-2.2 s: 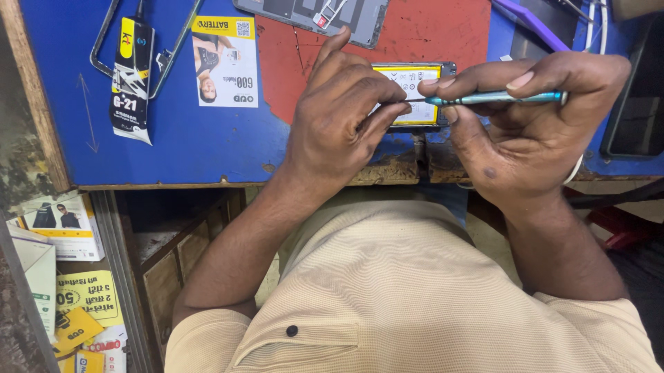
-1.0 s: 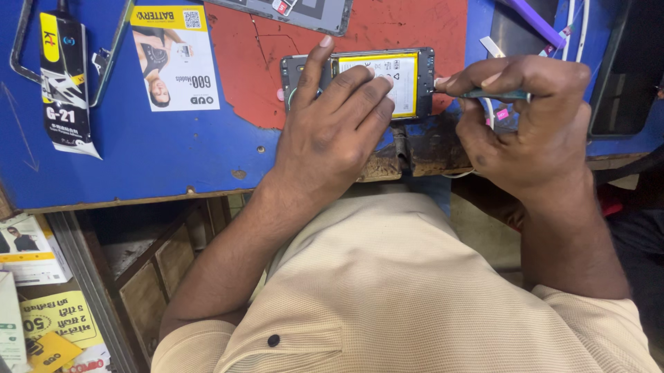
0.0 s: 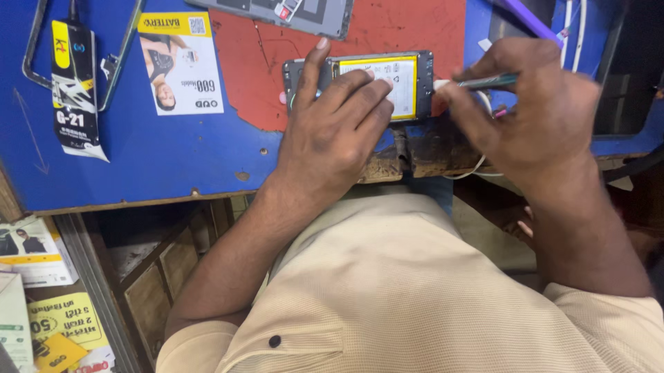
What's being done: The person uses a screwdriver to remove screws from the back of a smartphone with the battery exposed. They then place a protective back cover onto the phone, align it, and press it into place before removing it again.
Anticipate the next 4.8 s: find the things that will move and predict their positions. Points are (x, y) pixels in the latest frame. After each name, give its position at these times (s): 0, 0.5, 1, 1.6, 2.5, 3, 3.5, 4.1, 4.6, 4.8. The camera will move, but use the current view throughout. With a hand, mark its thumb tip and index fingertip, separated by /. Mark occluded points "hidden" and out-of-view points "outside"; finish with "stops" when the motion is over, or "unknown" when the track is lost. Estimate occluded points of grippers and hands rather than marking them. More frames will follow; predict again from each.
teal precision screwdriver: (480, 82) (469, 88) (474, 115) (460, 117) (471, 77) (461, 79) (461, 86) (368, 1) (309, 8) (357, 9)
left hand: (382, 112)/(386, 103) (376, 116)/(383, 104) (394, 119)/(381, 109) (394, 124)/(380, 112) (393, 126)/(386, 100) (394, 127)/(389, 102) (394, 124)/(388, 107) (374, 143)/(366, 131) (356, 134)/(348, 127) (324, 112)/(319, 108)
right hand: (449, 90)/(498, 59) (446, 102)/(480, 72) (443, 110)/(513, 96) (432, 118)/(494, 102) (446, 77)/(485, 57) (442, 78)/(477, 62) (437, 80)/(463, 60) (375, 19)/(376, 12) (316, 8)/(322, 24) (350, 35)/outside

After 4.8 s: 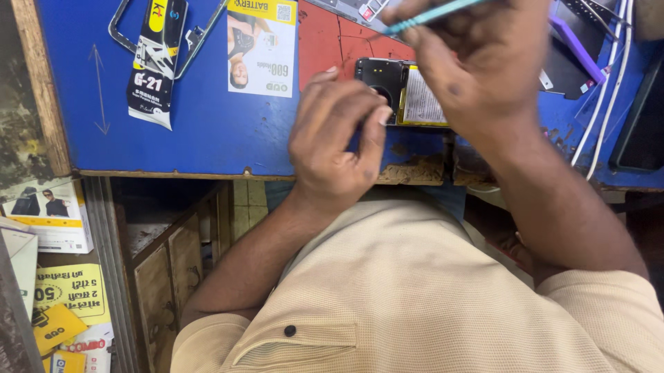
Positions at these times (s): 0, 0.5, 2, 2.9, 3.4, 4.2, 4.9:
teal precision screwdriver: (436, 12) (483, 80) (547, 84) (535, 91) (537, 84) (490, 32) (439, 40)
left hand: (385, 105)/(383, 101) (399, 107)/(394, 99) (413, 128)/(408, 103) (414, 127)/(407, 106) (413, 127)/(407, 106) (310, 95)/(319, 80) (344, 94)/(340, 72)
right hand: (421, 37)/outside (458, 88)/(517, 64) (522, 82)/(579, 69) (511, 81)/(550, 70) (507, 77)/(554, 55) (467, 50)/(514, 12) (418, 53)/(464, 14)

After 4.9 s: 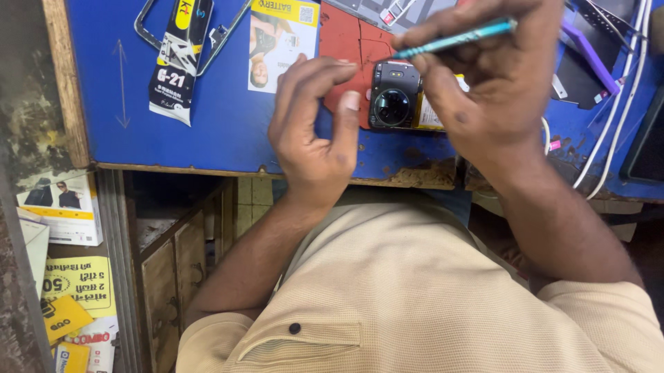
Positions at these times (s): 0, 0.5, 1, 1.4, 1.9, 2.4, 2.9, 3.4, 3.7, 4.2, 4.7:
teal precision screwdriver: (446, 44) (467, 87) (473, 95) (461, 93) (451, 90) (469, 77) (488, 82) (479, 82) (479, 86) (442, 88) (453, 81)
left hand: (351, 95)/(347, 73) (384, 106)/(378, 99) (408, 132)/(399, 86) (387, 116)/(394, 73) (387, 118)/(397, 75) (388, 118)/(398, 75) (389, 117)/(397, 74) (387, 117)/(394, 74) (386, 117)/(394, 74) (388, 114)/(392, 70) (378, 110)/(389, 73)
right hand: (424, 56)/(471, 19) (441, 97)/(498, 67) (447, 101)/(503, 66) (439, 91)/(474, 72) (426, 97)/(466, 68) (448, 80)/(492, 58) (468, 89)/(522, 70) (462, 86)/(514, 71) (455, 90)/(507, 75) (425, 97)/(446, 72) (424, 100)/(438, 79)

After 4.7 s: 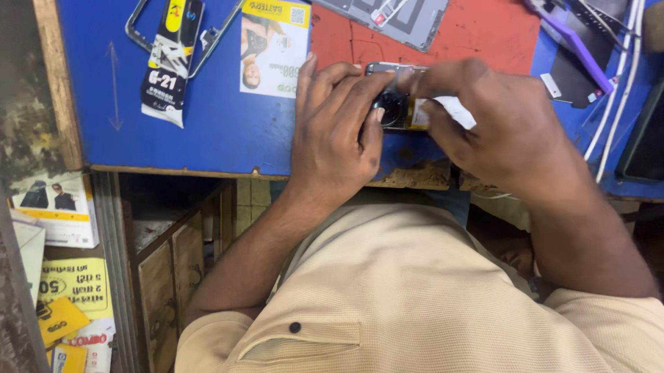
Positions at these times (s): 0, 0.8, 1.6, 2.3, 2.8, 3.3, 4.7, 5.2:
teal precision screwdriver: (451, 82) (468, 71) (511, 61) stops
smartphone with exposed battery: (427, 99) (426, 98) (426, 98) (435, 67) (395, 105) (405, 146) (395, 115) (409, 108)
black and yellow G-21 glue tube: (172, 57) (172, 57) (146, 48) (146, 40) stops
white charging cable: (495, 196) (495, 196) (495, 196) (505, 206) (464, 219) (493, 224) (455, 222) (452, 223)
left hand: (376, 111)/(387, 74) (336, 103)/(352, 84) (184, 65)/outside (307, 96)/(299, 49) (415, 116)/(415, 90) (405, 155)/(405, 141) (363, 78)/(400, 83) (371, 119)/(373, 83)
right hand: (422, 101)/(436, 80) (452, 86)/(474, 59) (449, 151)/(458, 89) (459, 79)/(470, 61) (425, 142)/(428, 119) (440, 153)/(434, 146) (411, 166)/(408, 141) (422, 165)/(422, 139)

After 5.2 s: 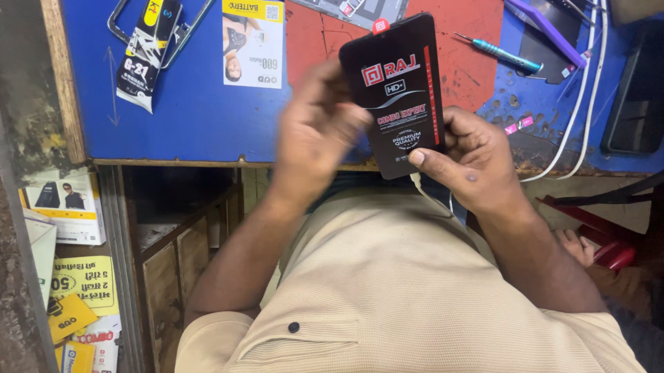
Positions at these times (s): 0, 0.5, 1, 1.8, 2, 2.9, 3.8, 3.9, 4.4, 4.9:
smartphone with exposed battery: (394, 96) (377, 137) (379, 141) (382, 141) stops
white charging cable: (441, 207) (449, 210) (457, 208) (453, 210) stops
left hand: (356, 108)/(358, 73) (383, 143)/(387, 125) (387, 151)/(393, 138) (390, 151)/(395, 130) (390, 149)/(395, 128) stops
right hand: (415, 156)/(414, 130) (438, 149)/(432, 129) (432, 152)/(432, 146) (432, 152)/(437, 146) (433, 151)/(437, 146) (433, 148)/(437, 143) stops

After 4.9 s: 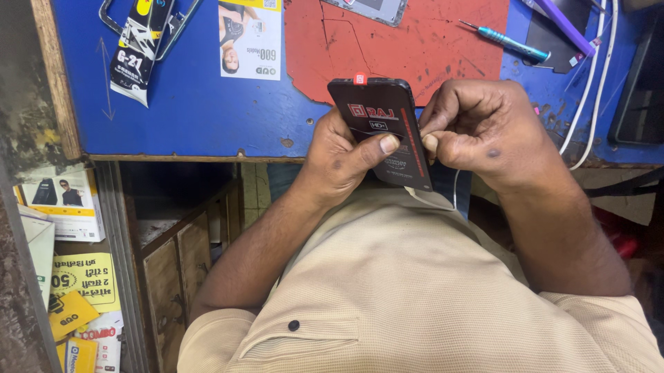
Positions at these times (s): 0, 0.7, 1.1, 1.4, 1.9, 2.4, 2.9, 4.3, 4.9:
smartphone with exposed battery: (382, 132) (381, 132) (381, 132) (381, 132) (382, 132) (383, 131) (382, 130) (380, 89) (380, 104)
left hand: (390, 141)/(395, 124) (391, 140)/(395, 121) (391, 141)/(396, 122) (391, 140)/(396, 121) (392, 141)/(396, 124) (392, 141)/(397, 122) (393, 139)/(397, 120) (329, 108)/(324, 64) (338, 123)/(311, 6)
right hand: (435, 143)/(437, 135) (436, 144)/(435, 135) (436, 142)/(436, 135) (436, 142)/(437, 134) (438, 142)/(437, 135) (437, 142)/(438, 135) (436, 141)/(436, 135) (412, 145)/(407, 122) (420, 158)/(408, 129)

